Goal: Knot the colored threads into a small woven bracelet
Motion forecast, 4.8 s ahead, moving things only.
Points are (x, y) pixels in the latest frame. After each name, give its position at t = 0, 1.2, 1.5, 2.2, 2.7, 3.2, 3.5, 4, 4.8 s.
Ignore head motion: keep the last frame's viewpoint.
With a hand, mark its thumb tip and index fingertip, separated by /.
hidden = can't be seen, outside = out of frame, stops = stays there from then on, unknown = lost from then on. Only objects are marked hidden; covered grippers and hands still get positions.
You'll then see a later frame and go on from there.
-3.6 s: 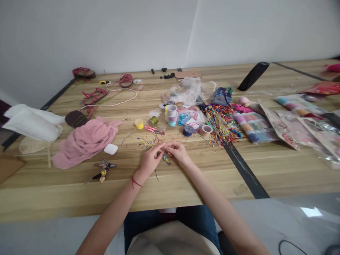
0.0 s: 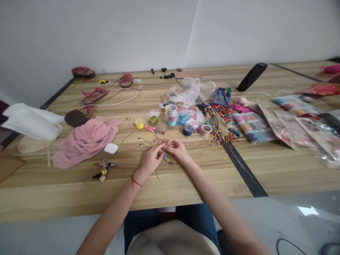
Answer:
right hand: (164, 147)/(168, 145) (165, 147)/(162, 145) (164, 149)/(164, 151) stops

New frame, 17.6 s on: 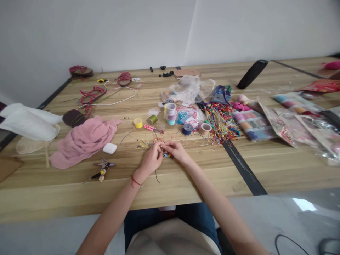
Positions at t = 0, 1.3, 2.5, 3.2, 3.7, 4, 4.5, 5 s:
right hand: (162, 147)/(162, 148) (167, 142)/(165, 141) (164, 147)/(163, 145) (163, 148)/(166, 146) (163, 146)/(166, 145) stops

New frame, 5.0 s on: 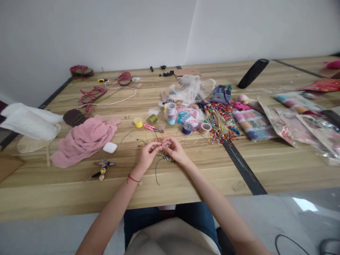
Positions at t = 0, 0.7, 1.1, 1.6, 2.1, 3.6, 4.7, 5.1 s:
left hand: (161, 147)/(161, 145) (161, 147)/(161, 147) (161, 147)/(161, 148) (157, 143)/(158, 149) (161, 147)/(160, 151) (167, 158)/(164, 155) (157, 152)/(160, 157) (157, 153)/(159, 158)

